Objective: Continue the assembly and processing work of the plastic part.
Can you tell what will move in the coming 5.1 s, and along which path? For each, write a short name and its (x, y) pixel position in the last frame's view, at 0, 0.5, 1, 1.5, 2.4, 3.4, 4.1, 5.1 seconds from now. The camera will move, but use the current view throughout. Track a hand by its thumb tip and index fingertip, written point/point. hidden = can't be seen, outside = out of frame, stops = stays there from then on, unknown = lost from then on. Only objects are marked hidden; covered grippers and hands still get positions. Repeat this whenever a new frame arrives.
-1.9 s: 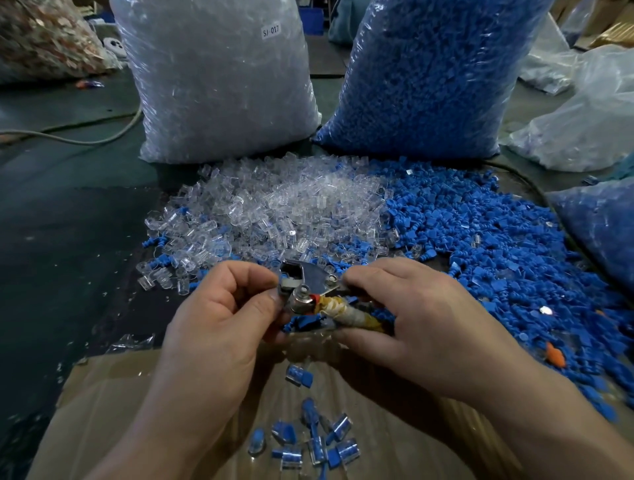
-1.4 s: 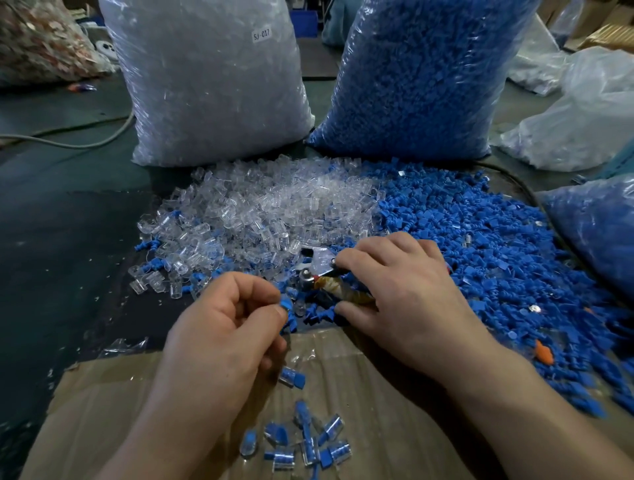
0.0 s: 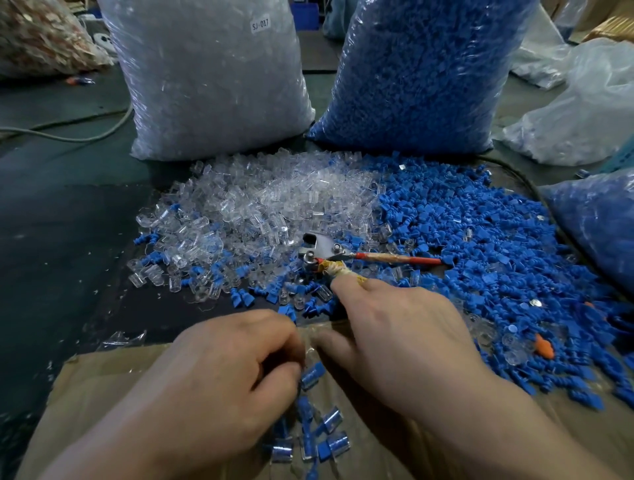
left hand: (305, 367)/(303, 359) (296, 315)/(299, 284) (297, 313)/(304, 290) (285, 312)/(295, 292) (288, 300)/(290, 301) (293, 314)/(291, 293) (290, 304)/(301, 266) (276, 299)/(276, 289)
right hand: (298, 326)/(331, 291) (290, 309)/(313, 310) (318, 300)/(316, 302) (318, 290)/(305, 279) (315, 296)/(304, 290) (313, 304)/(299, 287) (321, 305)/(309, 294) (356, 287)/(376, 236)

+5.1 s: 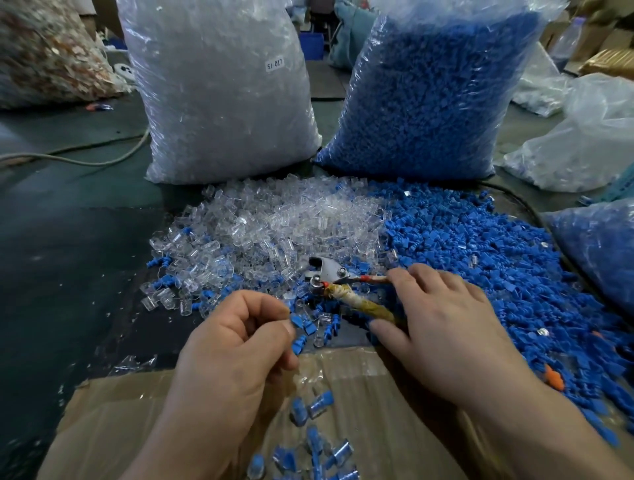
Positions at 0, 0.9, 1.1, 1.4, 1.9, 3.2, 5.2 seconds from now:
pliers with red and yellow-taped handles: (349, 291) (344, 281) (331, 307) (334, 307) (335, 312) (358, 286) (358, 286)
small blue and clear plastic part: (296, 322) (276, 300) (267, 293) (271, 293) (272, 293) (325, 323) (324, 345)
left hand: (286, 324)/(287, 315) (265, 307)/(270, 308) (257, 301)/(263, 301) (263, 307)/(266, 298) (273, 307)/(269, 300) (320, 337)/(328, 319) (325, 351)/(320, 356)
right hand: (365, 313)/(383, 261) (379, 328)/(356, 263) (369, 349)/(337, 275) (376, 353)/(338, 274) (360, 351)/(342, 306) (330, 336)/(335, 330) (329, 356)/(344, 383)

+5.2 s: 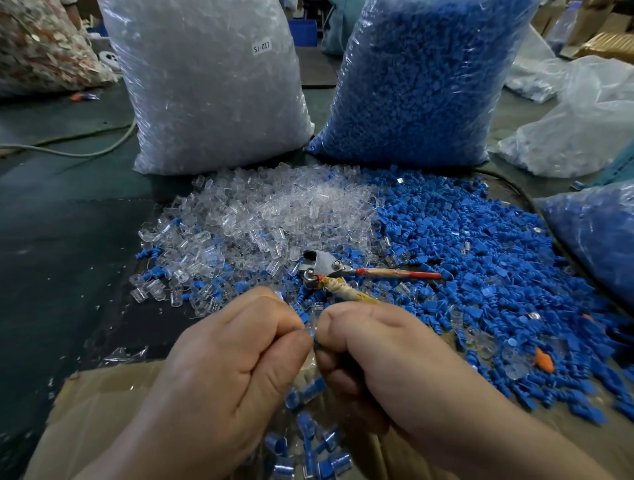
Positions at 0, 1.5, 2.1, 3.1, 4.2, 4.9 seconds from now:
small blue and clear plastic part: hidden hidden hidden hidden (296, 317) (285, 310)
left hand: (311, 338)/(307, 343) (300, 334)/(303, 318) (284, 325)/(286, 324) (282, 314)/(283, 286) (298, 319)/(298, 300) (280, 321)/(283, 312)
right hand: (316, 343)/(331, 370) (299, 321)/(308, 316) (311, 313)/(306, 290) (315, 304)/(317, 285) (305, 315)/(289, 305) (346, 309)/(354, 254)

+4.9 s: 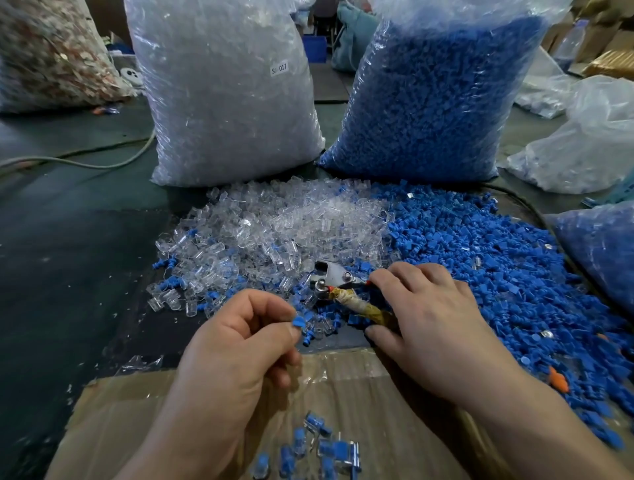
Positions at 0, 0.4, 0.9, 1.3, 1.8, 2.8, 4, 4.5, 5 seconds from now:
pliers with red and yellow-taped handles: (351, 294) (356, 295) (332, 316) (335, 318) (339, 322) (341, 313) stops
small blue and clear plastic part: (298, 323) (302, 320) (278, 302) (280, 303) (282, 303) (320, 320) (292, 410) stops
small blue and clear plastic part: hidden hidden hidden hidden hidden hidden hidden (305, 337) (316, 331)
left hand: (293, 333)/(297, 324) (295, 332)/(299, 323) (275, 310)/(280, 303) (271, 315)/(280, 305) (274, 327)/(280, 306) (311, 328)/(318, 311) (306, 350)/(293, 351) (311, 355)/(323, 303) (313, 363)/(314, 330)
right hand: (357, 322)/(365, 268) (360, 323)/(370, 276) (353, 349)/(340, 294) (352, 353)/(335, 294) (349, 357)/(339, 319) (331, 336)/(335, 332) (292, 356)/(316, 334) (307, 327)/(312, 321) (391, 301)/(429, 266)

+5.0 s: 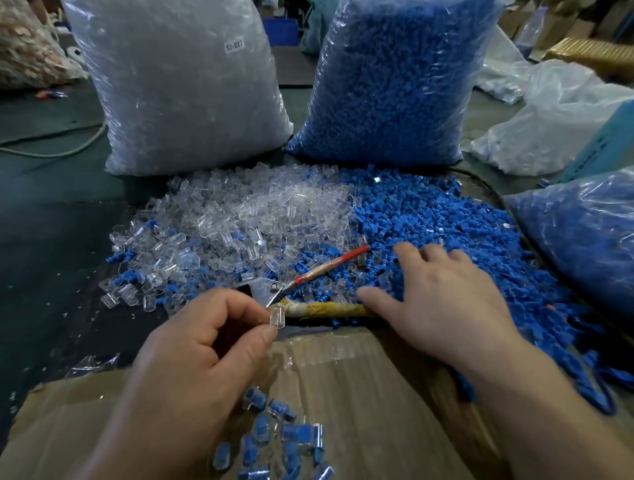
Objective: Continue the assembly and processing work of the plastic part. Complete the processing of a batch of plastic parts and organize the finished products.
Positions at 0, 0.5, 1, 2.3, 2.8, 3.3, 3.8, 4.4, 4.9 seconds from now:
small blue and clear plastic part: (277, 317) (282, 321) (268, 318) (249, 307) (279, 316) (271, 319) (262, 317) (262, 311) (260, 311)
left hand: (272, 348)/(276, 316) (281, 349)/(282, 320) (265, 320)/(263, 310) (250, 325)/(249, 324) (269, 331)/(269, 307) (295, 331)/(272, 306) (256, 329)/(257, 315) (256, 324)/(253, 310) (255, 322)/(252, 308)
right hand: (357, 283)/(396, 248) (346, 265)/(355, 268) (293, 333)/(289, 323) (319, 293)/(321, 287) (288, 318)/(285, 311) (291, 331)/(271, 310) (313, 320)/(304, 269) (315, 319)/(319, 284) (300, 316)/(308, 275)

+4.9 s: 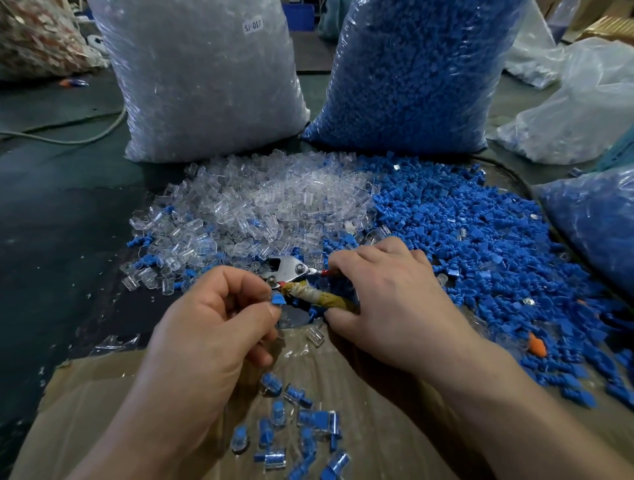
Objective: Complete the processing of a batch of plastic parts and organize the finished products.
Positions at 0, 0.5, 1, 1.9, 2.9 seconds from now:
pliers with red and yellow-taped handles: (313, 284) (331, 250) (319, 296) (332, 294) (337, 260)
small blue and clear plastic part: (277, 298) (267, 284) (261, 289) (265, 288) (284, 293)
left hand: (272, 309)/(269, 295) (263, 300)/(262, 284) (258, 305)/(261, 288) (262, 303)/(263, 294) (274, 294)/(282, 318)
right hand: (316, 305)/(325, 264) (344, 285)/(344, 244) (349, 329)/(328, 275) (336, 322)/(334, 275) (292, 304)/(304, 309)

